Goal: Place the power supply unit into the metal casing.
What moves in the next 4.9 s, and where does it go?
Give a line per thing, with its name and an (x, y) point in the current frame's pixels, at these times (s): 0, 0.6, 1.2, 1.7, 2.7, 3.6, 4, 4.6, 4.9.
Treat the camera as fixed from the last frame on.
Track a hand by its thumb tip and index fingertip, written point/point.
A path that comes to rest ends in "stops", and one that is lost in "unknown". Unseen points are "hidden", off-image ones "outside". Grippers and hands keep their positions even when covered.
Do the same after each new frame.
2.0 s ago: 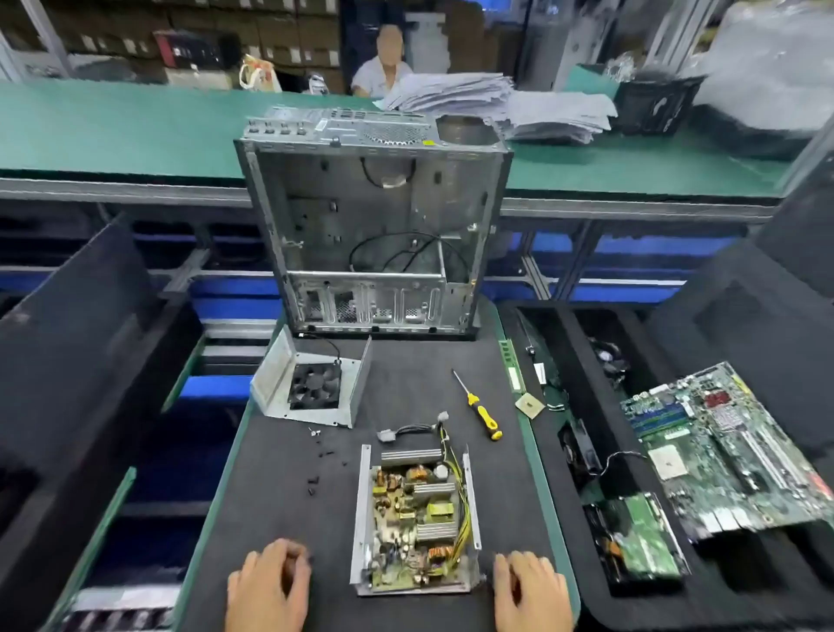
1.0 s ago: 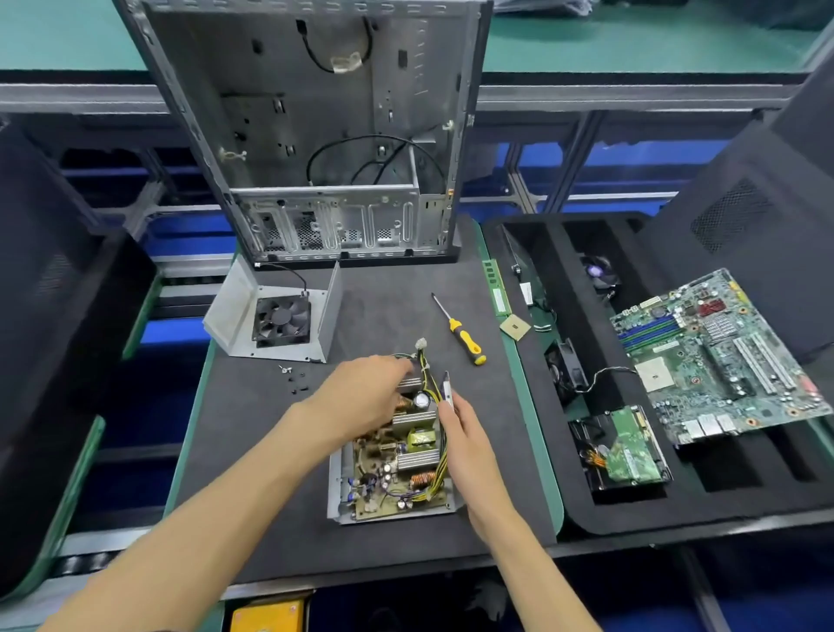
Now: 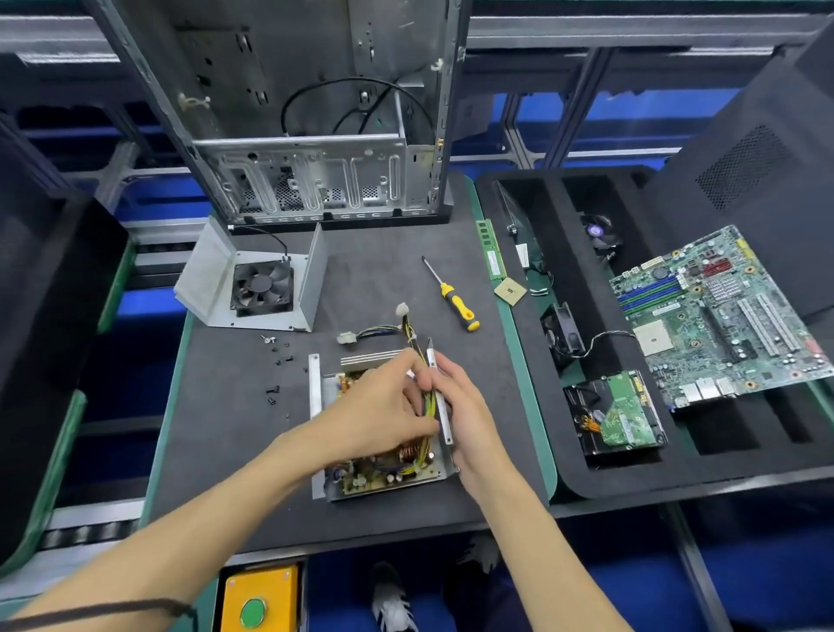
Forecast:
power supply circuit board with wires: (387, 456) (377, 449) (382, 419) (383, 418) (373, 420) stops
metal power supply casing tray: (319, 410) (315, 396) (315, 464) (314, 376) (316, 423) stops
left hand: (436, 427)/(424, 392) (425, 426)/(431, 407) (370, 443)/(353, 406) (362, 453)/(368, 421) (315, 404)/(333, 389) stops
right hand: (425, 372)/(421, 352) (428, 372)/(426, 338) (429, 368)/(426, 338) (428, 368)/(426, 336) (377, 477)/(373, 388) (380, 474)/(381, 398) (377, 468)/(375, 411) (381, 431)/(367, 416) (378, 433)/(363, 417)

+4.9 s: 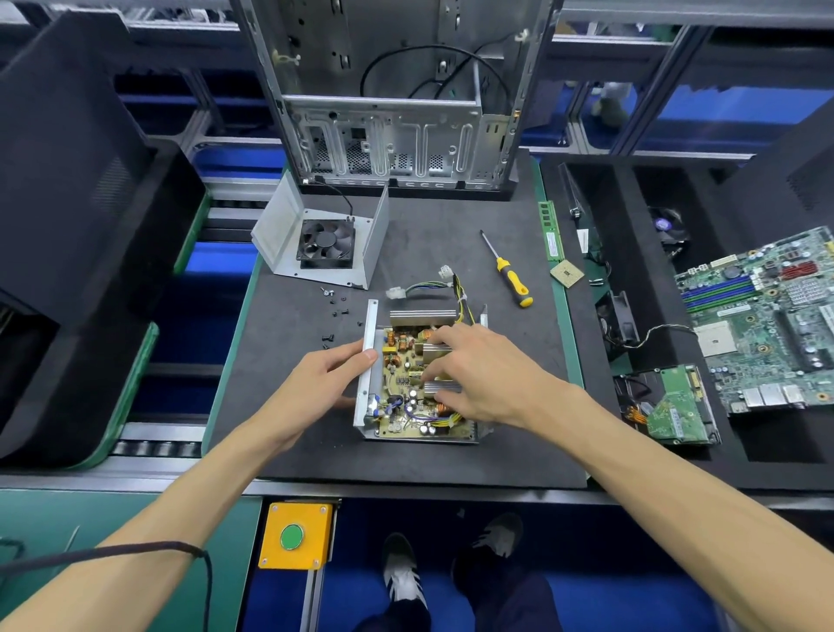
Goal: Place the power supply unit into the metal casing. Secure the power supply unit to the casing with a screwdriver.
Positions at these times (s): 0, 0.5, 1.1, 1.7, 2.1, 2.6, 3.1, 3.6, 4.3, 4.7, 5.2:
power supply circuit board with wires: (421, 378) (421, 370) (428, 378) (442, 375) stops
metal power supply casing tray: (370, 370) (369, 367) (376, 367) (378, 330) (377, 348) (380, 357) (395, 365) (393, 372) stops
yellow and black screwdriver: (508, 272) (508, 272) (508, 272) (508, 272) (508, 272) (508, 272) (518, 261) (419, 272) (429, 263) (459, 279) (477, 310)
small screw: hidden hidden hidden hidden hidden hidden hidden hidden hidden (366, 265) (387, 271)
left hand: (372, 349)/(387, 341) (374, 348)/(389, 340) (378, 344)/(393, 337) (453, 396)/(442, 356) (457, 401)/(468, 351) (394, 346)/(379, 313) (396, 325)/(398, 312) (334, 331)/(337, 323) (347, 319)/(352, 320) (358, 273)/(363, 262) (378, 277)/(390, 270)
right hand: (427, 385)/(413, 370) (443, 382)/(434, 370) (444, 384)/(438, 372) (500, 307)/(492, 286) (482, 329)/(482, 299) (482, 312)/(469, 288) (518, 268)/(522, 271) (428, 278)/(420, 278) (436, 266)/(428, 271) (473, 289)/(462, 290) (488, 315)/(481, 322)

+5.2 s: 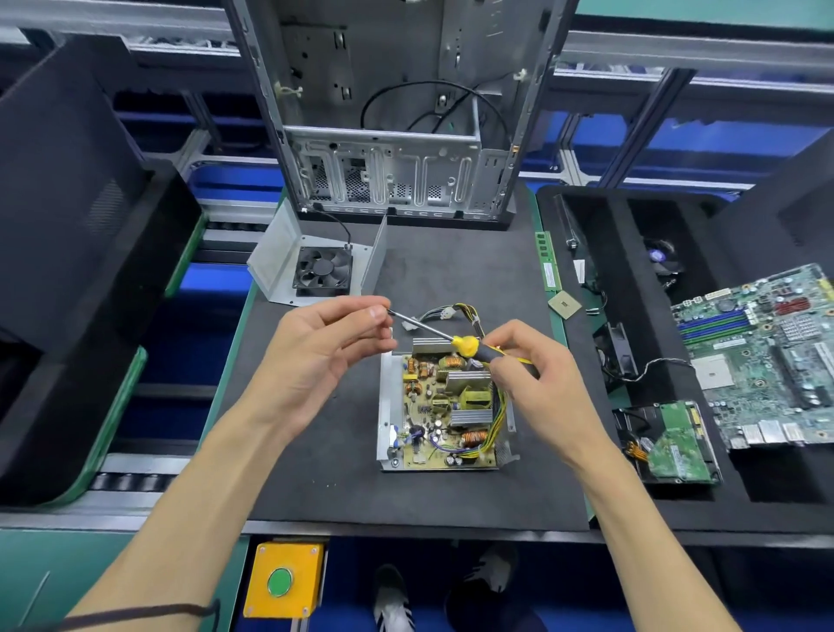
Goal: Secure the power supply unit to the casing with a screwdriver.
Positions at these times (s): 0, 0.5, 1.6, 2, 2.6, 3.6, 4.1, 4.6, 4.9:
yellow and black screwdriver: (480, 351) (486, 368) (537, 393) (533, 409) (536, 416) (491, 443) (464, 447) stops
small screw: (388, 310) (399, 322) (434, 342) (431, 375) (440, 387) (417, 477) stops
left hand: (379, 316)/(391, 309) (392, 320)/(402, 320) (416, 369)/(427, 363) (425, 379)/(431, 374) (440, 393)/(447, 389) (409, 476)/(384, 413) (405, 462)/(387, 422) (408, 457)/(385, 419) (411, 456)/(386, 419)
right hand: (491, 357)/(483, 363) (498, 381)/(490, 372) (549, 396)/(526, 387) (546, 408)/(521, 398) (551, 413)/(524, 403) (488, 422)/(488, 436) (455, 437)/(458, 436) stops

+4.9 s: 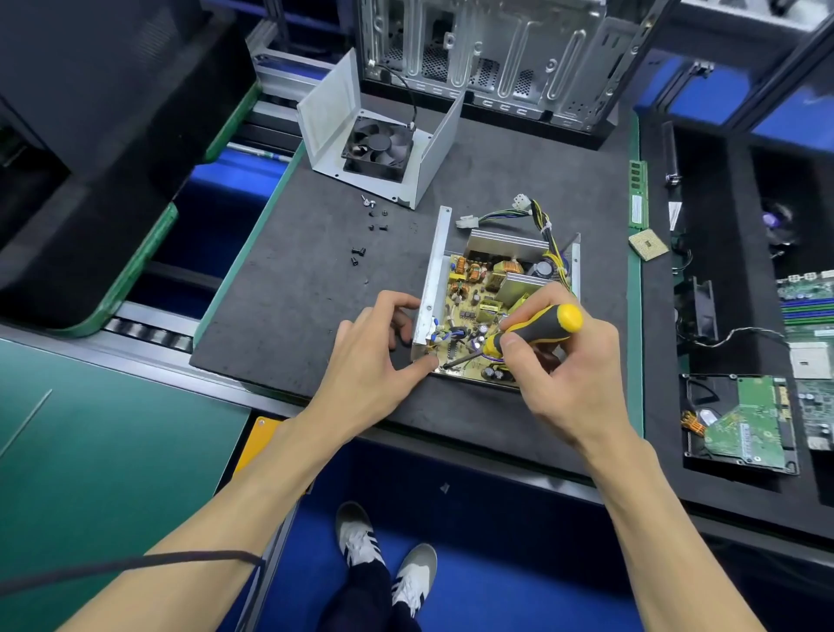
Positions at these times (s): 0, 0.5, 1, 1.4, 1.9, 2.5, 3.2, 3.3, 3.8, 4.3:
metal power supply casing tray: (434, 285) (433, 306) stops
yellow and black screwdriver: (515, 336) (533, 337) (538, 346) (534, 344) (518, 336) (512, 333) (518, 330) (517, 331) (513, 330) (504, 331)
small screw: (444, 366) (455, 367) (462, 381) (463, 381) (453, 365) stops
left hand: (439, 359)/(422, 309) (409, 291)/(424, 237) (485, 290)/(491, 244) (480, 238)/(485, 235) (488, 233)/(495, 231) (483, 234)/(480, 240) (491, 234)/(491, 237) (492, 233)/(497, 234) (482, 234)/(479, 242) (484, 235)/(483, 241)
right hand: (508, 329)/(509, 330) (527, 326)/(519, 340) (530, 336)/(524, 344) (527, 334)/(523, 343) (510, 327)/(509, 335) (504, 324)/(502, 331) (509, 322)/(508, 324) (508, 322)/(505, 327) (504, 326)/(503, 326) (490, 329)/(498, 326)

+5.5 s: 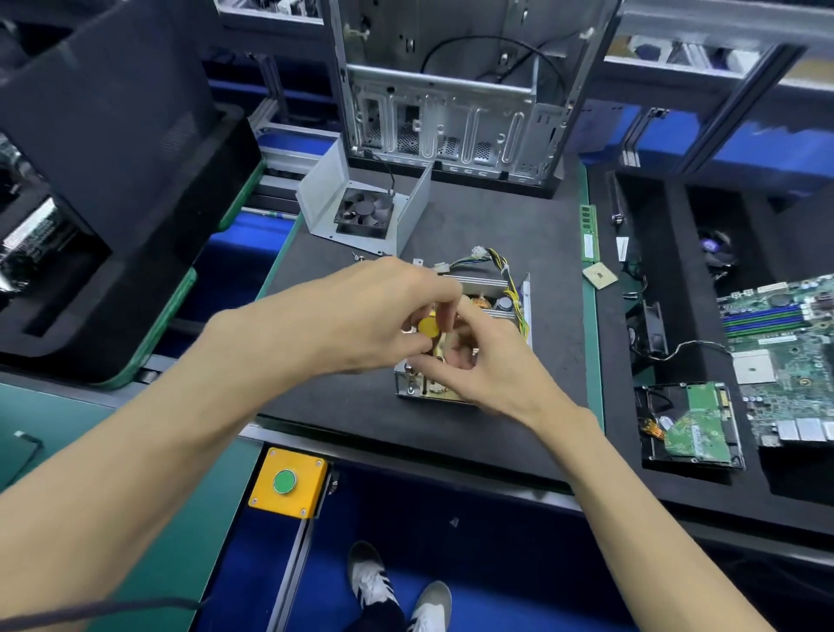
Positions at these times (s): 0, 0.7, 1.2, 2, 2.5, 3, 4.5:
yellow and black screwdriver: (429, 331) (442, 332) (442, 330) (449, 346) (460, 285) (469, 228) (529, 218)
small screw: hidden hidden hidden hidden hidden (354, 252) (445, 209)
left hand: (426, 337)/(436, 329) (437, 333)/(447, 322) (466, 346)/(438, 320) (442, 342)/(430, 334) (462, 346)/(468, 343) (337, 254)/(348, 253) (435, 211)/(445, 203)
right hand: (410, 356)/(436, 340) (420, 353)/(427, 348) (429, 356)/(433, 350) (427, 372)/(427, 358) (450, 370)/(448, 365) (475, 207)/(469, 222) (538, 204)/(529, 213)

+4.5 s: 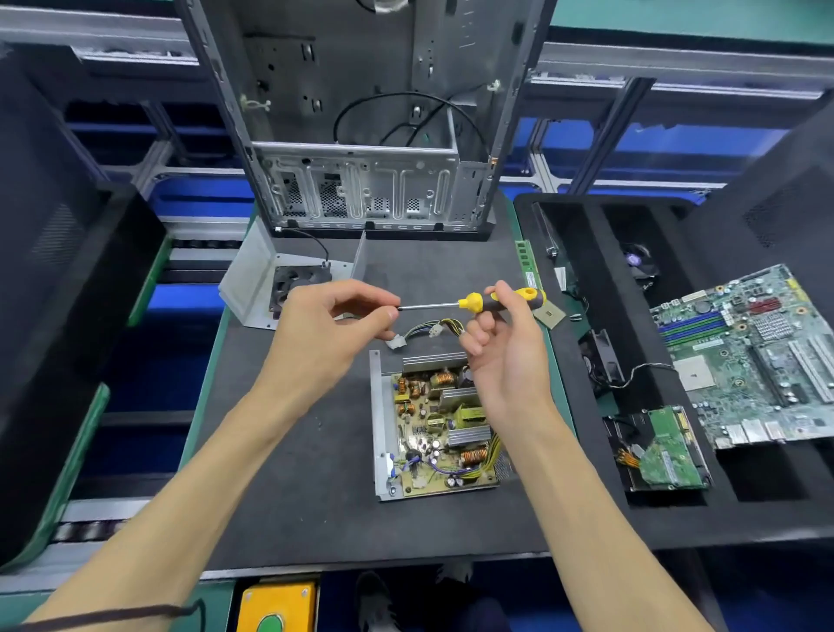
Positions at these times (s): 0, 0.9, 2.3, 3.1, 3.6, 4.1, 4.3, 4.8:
yellow and black screwdriver: (485, 302) (505, 307) (506, 310) (407, 322) (408, 332) (397, 321) stops
small screw: (397, 308) (427, 322) (427, 321) hidden hidden hidden hidden hidden
left hand: (387, 313)/(397, 306) (413, 351)/(403, 365) (397, 338)/(401, 360) (377, 339)/(388, 354) (370, 332)/(379, 337) (402, 327)/(408, 314) (395, 325)/(421, 314) (389, 319)/(401, 319)
right hand: (490, 285)/(484, 299) (511, 294)/(508, 306) (512, 295)/(509, 306) (391, 325)/(405, 332) (379, 334)/(413, 333) (384, 341)/(375, 324) (390, 337)/(397, 341) (382, 344)/(398, 336)

